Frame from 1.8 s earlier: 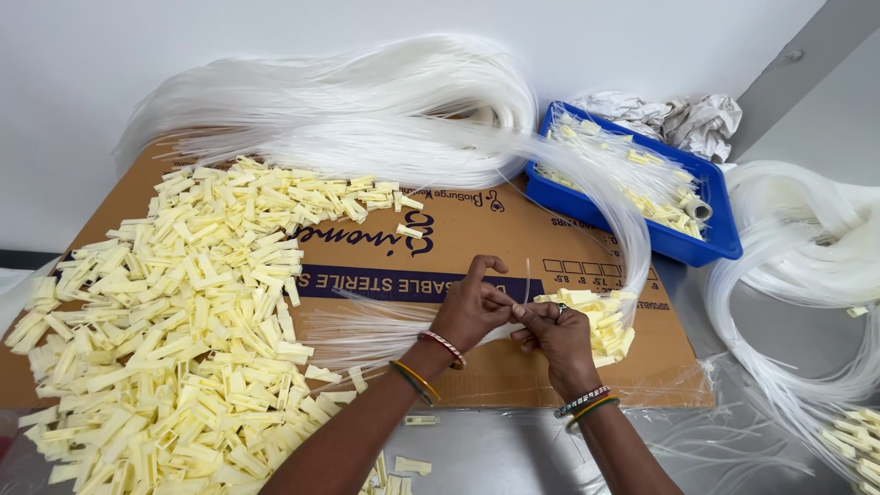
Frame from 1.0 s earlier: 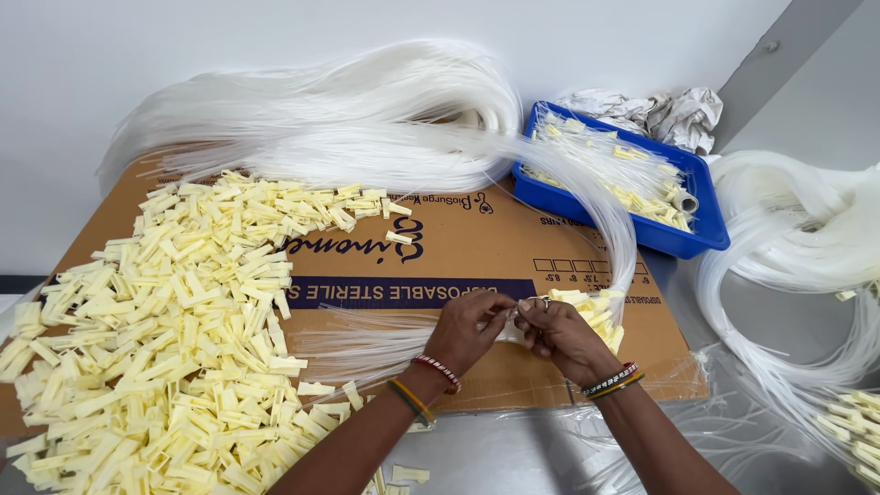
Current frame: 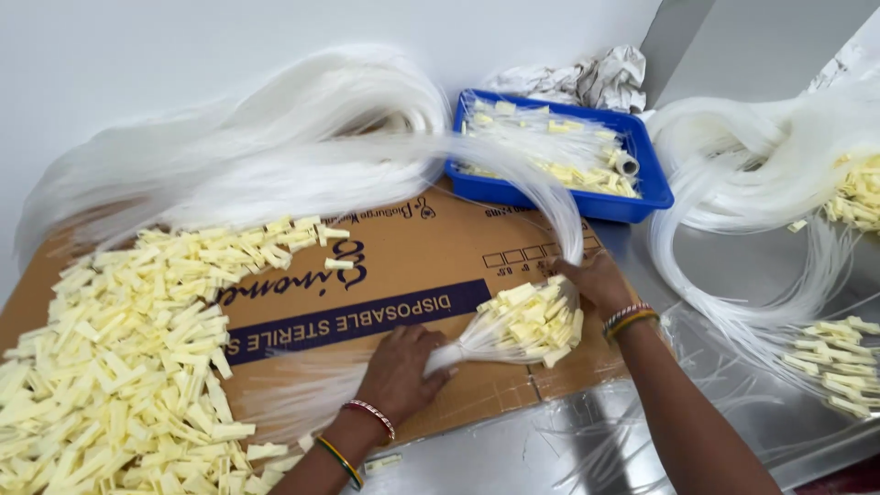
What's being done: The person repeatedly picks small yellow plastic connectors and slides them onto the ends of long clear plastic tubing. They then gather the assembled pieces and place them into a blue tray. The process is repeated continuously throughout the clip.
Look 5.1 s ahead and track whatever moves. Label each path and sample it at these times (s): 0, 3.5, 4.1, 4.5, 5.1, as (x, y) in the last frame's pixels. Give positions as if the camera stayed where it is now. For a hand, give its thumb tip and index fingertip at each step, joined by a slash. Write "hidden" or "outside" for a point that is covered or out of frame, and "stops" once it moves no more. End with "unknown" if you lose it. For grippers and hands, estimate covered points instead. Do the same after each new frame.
bundle of plain clear tubes: hidden (461, 157) (482, 211) (545, 433) (515, 411)
left hand: (452, 373)/(443, 341) (427, 480)/(407, 395) (396, 240)/(378, 194) (475, 422)/(455, 360) (207, 369)/(102, 356)
right hand: (559, 263)/(589, 265) (460, 141)/(475, 122) unknown

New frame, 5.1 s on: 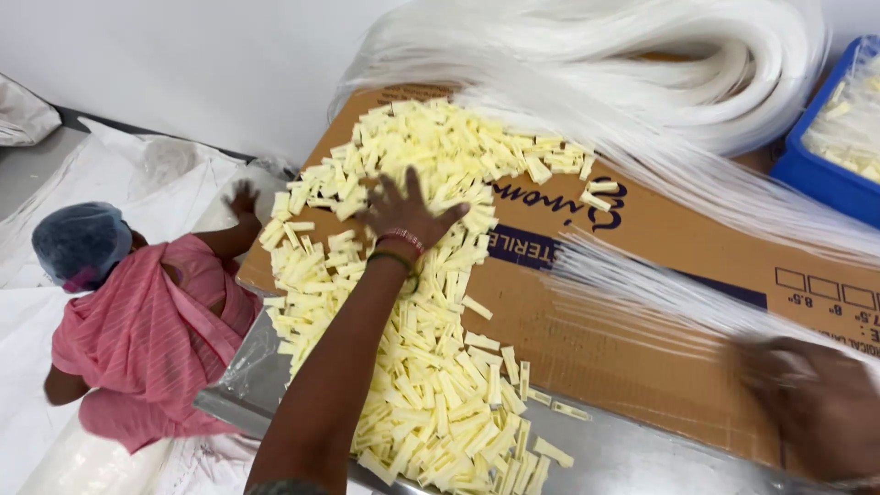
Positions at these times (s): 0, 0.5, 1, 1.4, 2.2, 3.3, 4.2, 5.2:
small yellow connector: hidden hidden (523, 298) (572, 328) (585, 337) (674, 466) hidden hidden
single clear tube: hidden (718, 340) (694, 392) (714, 434) (736, 448) (747, 484) (822, 494) hidden
small yellow connector: hidden hidden hidden hidden hidden hidden (566, 317) (679, 411)
single clear tube: hidden hidden hidden hidden hidden hidden (665, 394) (691, 441)
left hand: (467, 210)/(404, 169) (498, 310)/(471, 297) (528, 313)/(527, 290) (574, 333)/(574, 301) (596, 350)/(584, 307) (620, 395)/(631, 382) (542, 317)/(542, 287) (663, 408)/(676, 382)
right hand: (757, 378)/(753, 348) (703, 359)/(701, 343) (622, 392)/(615, 356) (655, 428)/(655, 413) (668, 437)/(668, 423) (705, 491)/(700, 461) (635, 391)/(631, 369) (653, 430)/(642, 413)

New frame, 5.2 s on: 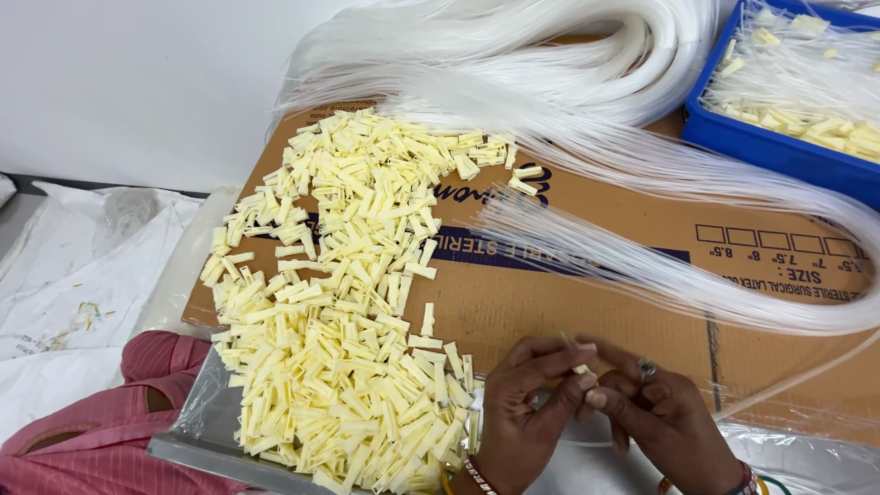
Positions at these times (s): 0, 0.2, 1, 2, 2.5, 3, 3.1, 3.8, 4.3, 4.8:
small yellow connector: (583, 373) (603, 399) (701, 451) hidden hidden hidden hidden hidden hidden hidden
single clear tube: (619, 399) (633, 412) hidden hidden hidden hidden hidden hidden hidden hidden
small yellow connector: hidden hidden (463, 286) (527, 354) (541, 350) (627, 434) (698, 453) stops
single clear tube: hidden hidden (649, 292) (596, 392) (596, 403) (647, 440) (671, 450) (661, 461) hidden hidden
small yellow connector: hidden hidden hidden hidden hidden hidden hidden (462, 293) (473, 310) (497, 326)
single clear tube: hidden hidden hidden hidden hidden hidden hidden (651, 292) (564, 368) (574, 381)
left hand: (579, 373)/(585, 346) (531, 360)/(538, 344) (478, 304)/(479, 270) (535, 362)/(528, 327) (531, 353)/(509, 334) (533, 368)/(526, 357) (499, 341)/(493, 322) (468, 307)/(466, 286) (484, 319)/(471, 295) (502, 325)/(499, 294)
right hand: (594, 396)/(585, 381) (633, 415)/(629, 393) (649, 313)/(641, 294) (594, 388)/(588, 355) (583, 395)/(571, 348) (664, 442)/(653, 421) (705, 444)/(691, 418) (668, 309)/(665, 309) (522, 369)/(514, 351) (558, 382)/(560, 369)

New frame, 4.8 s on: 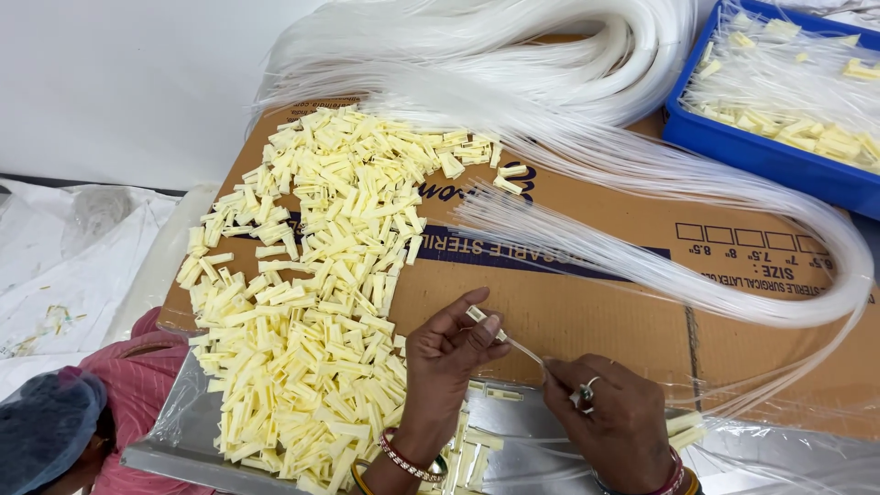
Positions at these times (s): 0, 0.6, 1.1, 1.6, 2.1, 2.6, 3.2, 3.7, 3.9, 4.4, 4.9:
small yellow connector: (485, 323) (625, 422) (625, 422) hidden hidden hidden hidden hidden hidden hidden hidden
single clear tube: (564, 378) (597, 424) (597, 424) hidden hidden hidden hidden hidden hidden hidden hidden
small yellow connector: hidden hidden (428, 269) (468, 304) (492, 309) (523, 337) hidden hidden hidden hidden hidden
single clear tube: hidden hidden (627, 288) (552, 376) (561, 376) (574, 381) hidden hidden hidden hidden hidden
small yellow connector: hidden hidden hidden hidden hidden hidden hidden (458, 279) (475, 293) (475, 296) (512, 318)
single clear tube: hidden hidden hidden hidden hidden hidden hidden (628, 270) (549, 341) (569, 379) (572, 377)
left hand: (491, 323)/(488, 293) (462, 285)/(457, 270) (432, 274)/(427, 258) (468, 307)/(469, 278) (495, 312)/(487, 281) (528, 342)/(520, 309) (399, 292)/(379, 275) (460, 293)/(458, 263) (473, 301)/(473, 272) (472, 298)/(470, 275) (529, 343)/(519, 313)
right hand: (547, 380)/(549, 367) (660, 406)/(652, 377) (630, 300)/(628, 292) (536, 373)/(536, 360) (547, 373)/(548, 360) (550, 365)/(549, 346) (677, 321)/(674, 311) (633, 292)/(628, 278) (550, 348)/(544, 328) (563, 385)/(565, 370) (562, 376)/(566, 368)

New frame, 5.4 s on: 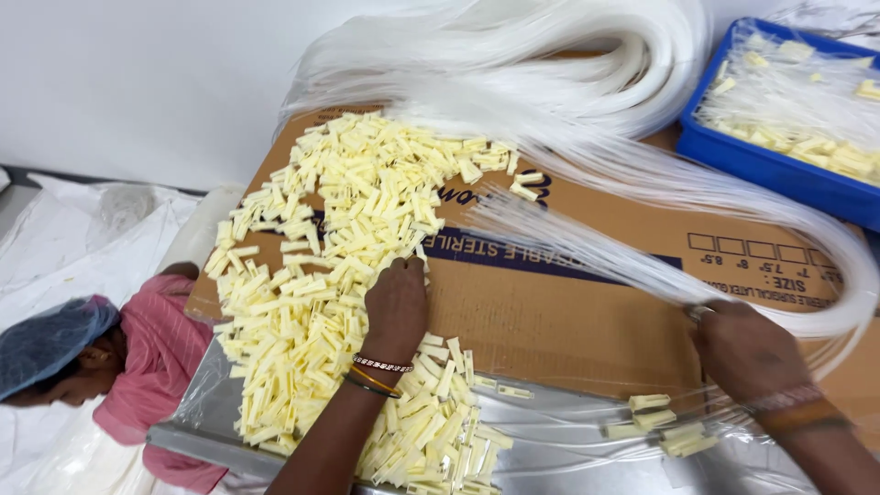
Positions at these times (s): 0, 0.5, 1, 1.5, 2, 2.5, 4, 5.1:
small yellow connector: hidden (446, 305) (471, 300) (531, 342) (645, 398) (645, 398) hidden hidden
single clear tube: hidden (675, 283) (558, 366) (579, 378) hidden hidden hidden hidden
small yellow connector: hidden (444, 275) (445, 274) (445, 274) (451, 276) hidden (541, 344) hidden
single clear tube: hidden hidden hidden hidden hidden (633, 279) (578, 366) hidden
left hand: (421, 285)/(418, 270) (446, 297)/(448, 279) (467, 299)/(469, 274) (530, 339)/(524, 313) (456, 284)/(446, 272) (466, 280)/(475, 260) (515, 321)/(525, 305) (453, 288)/(455, 267)
right hand: (696, 337)/(696, 329) (679, 290)/(677, 285) (545, 368)/(544, 353) (556, 359)/(552, 355) (674, 340)/(673, 334) (638, 295)/(636, 289) (573, 372)/(570, 347) (548, 336)/(540, 318)

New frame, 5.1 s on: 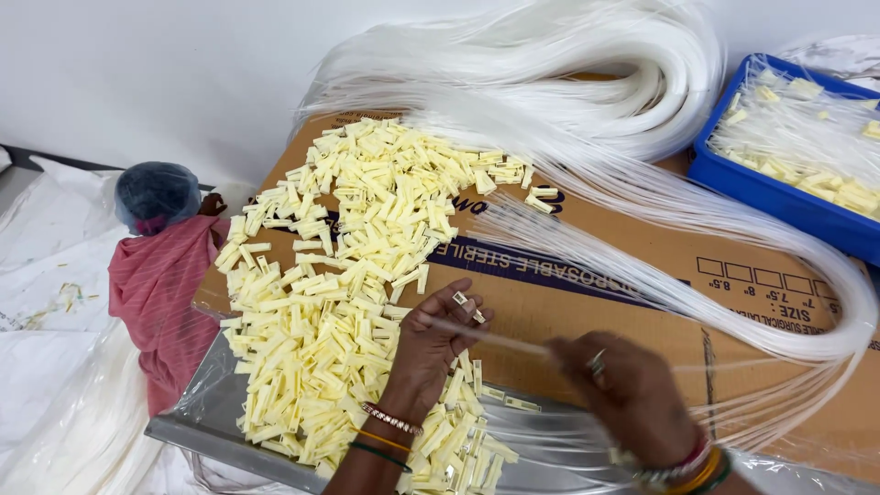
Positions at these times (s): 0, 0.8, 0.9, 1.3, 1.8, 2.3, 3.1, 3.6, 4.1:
small yellow connector: (469, 307) (563, 362) (577, 377) hidden hidden hidden hidden hidden hidden
single clear tube: (564, 355) (596, 392) (602, 395) hidden hidden hidden hidden hidden hidden
small yellow connector: hidden hidden hidden hidden (464, 306) (474, 310) (491, 315) stops
single clear tube: hidden hidden hidden hidden (626, 281) (551, 349) (525, 339) (588, 367) (578, 386)
left hand: (468, 307)/(470, 285) (562, 365)/(566, 340) (562, 363)/(573, 347) (406, 285)/(404, 272) (457, 302)/(463, 291) (458, 312)/(462, 267) (502, 325)/(496, 302) (498, 313)/(490, 279) (497, 322)/(490, 289)
right hand: (566, 363)/(559, 344) (572, 385)/(570, 353) (595, 400)/(591, 370) (673, 344)/(663, 328) (642, 295)/(646, 298) (534, 350)/(529, 334) (511, 333)/(503, 325) (574, 364)/(571, 353) (564, 386)/(569, 375)

